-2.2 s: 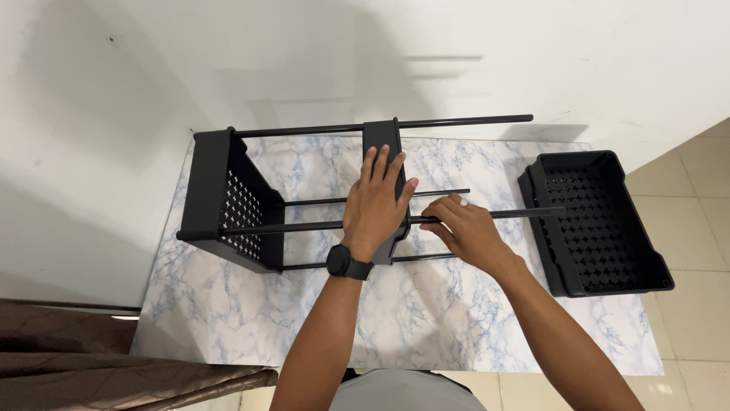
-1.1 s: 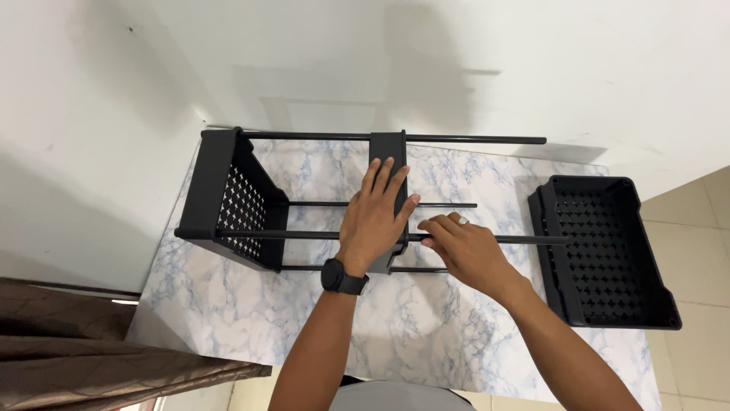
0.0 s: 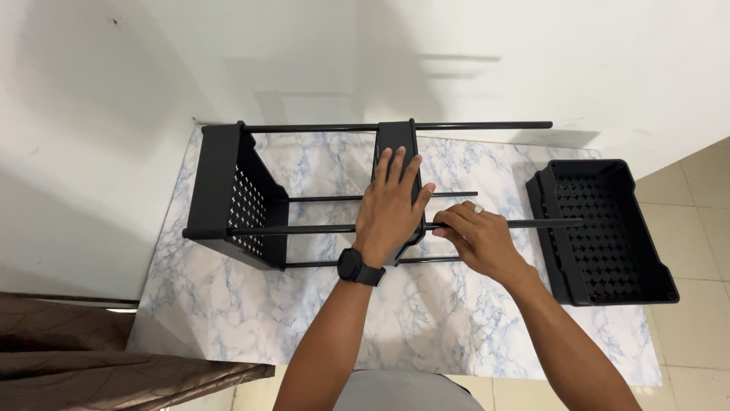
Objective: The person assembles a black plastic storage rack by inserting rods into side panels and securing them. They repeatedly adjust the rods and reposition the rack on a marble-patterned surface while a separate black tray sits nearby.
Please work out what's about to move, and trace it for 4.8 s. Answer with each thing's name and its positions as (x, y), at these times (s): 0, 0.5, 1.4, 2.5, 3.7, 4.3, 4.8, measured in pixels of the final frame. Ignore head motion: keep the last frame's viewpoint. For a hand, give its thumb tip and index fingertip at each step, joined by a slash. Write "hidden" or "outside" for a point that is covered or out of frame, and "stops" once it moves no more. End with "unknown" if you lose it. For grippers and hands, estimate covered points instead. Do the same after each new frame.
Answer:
black rod: (503, 224) (506, 223) (506, 225) (504, 228) (506, 225) (509, 227) (528, 227)
right hand: (435, 232)/(439, 223) (432, 242)/(440, 221) (437, 231)/(443, 221) (432, 237)/(435, 223) (441, 231)/(435, 218) (463, 232)/(457, 221) (532, 241)/(530, 221)

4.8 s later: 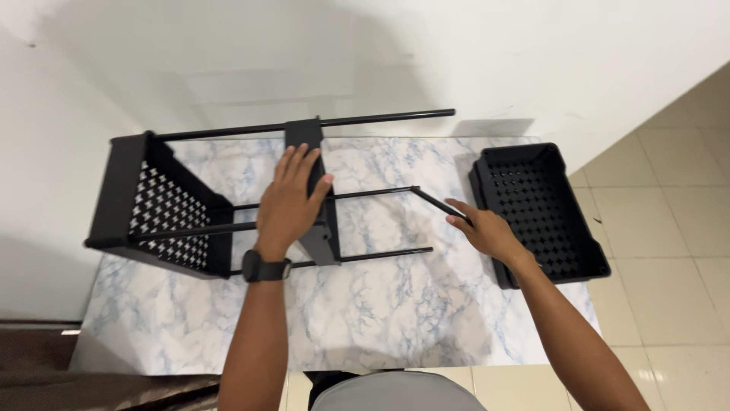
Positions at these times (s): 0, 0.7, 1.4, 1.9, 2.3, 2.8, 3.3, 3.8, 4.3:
black plastic storage rack: (237, 201) (246, 200) (251, 192) (241, 197) (225, 201) (247, 204) (273, 202) (274, 202) (267, 200)
black rod: (454, 212) (532, 198) (555, 201) stops
left hand: (330, 178)/(315, 150) (332, 179)/(311, 153) (334, 175)/(313, 150) (322, 174)/(305, 153) (305, 178)/(299, 170) (321, 201)/(314, 181) (205, 280)/(210, 279) (221, 276)/(178, 273) (207, 268)/(188, 266)
right hand: (457, 225)/(458, 207) (535, 231)/(532, 215) (547, 237)/(556, 223) (499, 222)/(498, 213) (399, 242)/(392, 235) (347, 262)/(340, 253) (340, 266)/(342, 259) (336, 270)/(343, 261) (336, 262)/(342, 260)

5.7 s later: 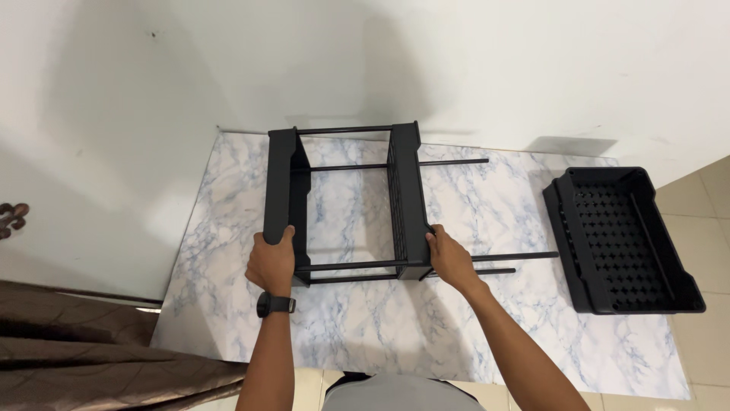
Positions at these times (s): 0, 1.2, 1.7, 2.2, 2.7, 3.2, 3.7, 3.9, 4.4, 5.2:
left hand: (292, 228)/(273, 241) (429, 226)/(412, 201) stops
right hand: (430, 235)/(434, 230) (442, 260)/(441, 252) (440, 263)/(441, 252) (442, 267)/(445, 253) (448, 252)/(448, 251) (444, 255)/(448, 255) (444, 261)/(450, 254) (446, 256)/(448, 253) (447, 260)/(453, 254) (451, 257)/(454, 256)

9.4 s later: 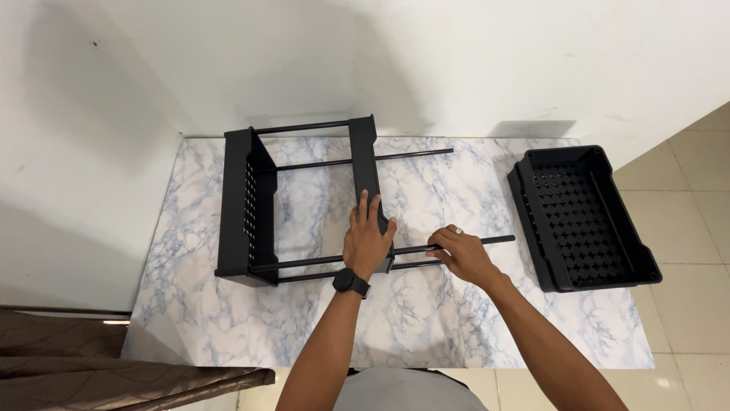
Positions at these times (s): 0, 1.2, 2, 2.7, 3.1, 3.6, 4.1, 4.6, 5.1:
black rod: (454, 244) (449, 244) (453, 246) (557, 187) (579, 205) (591, 206) (588, 199) stops
right hand: (429, 253)/(434, 246) (438, 252)/(443, 243) (455, 247)/(454, 244) (559, 223)/(562, 210) (583, 244)/(581, 218) (589, 244)/(596, 232) (589, 238)/(601, 223) (590, 236)/(600, 222) (590, 229)/(600, 214)

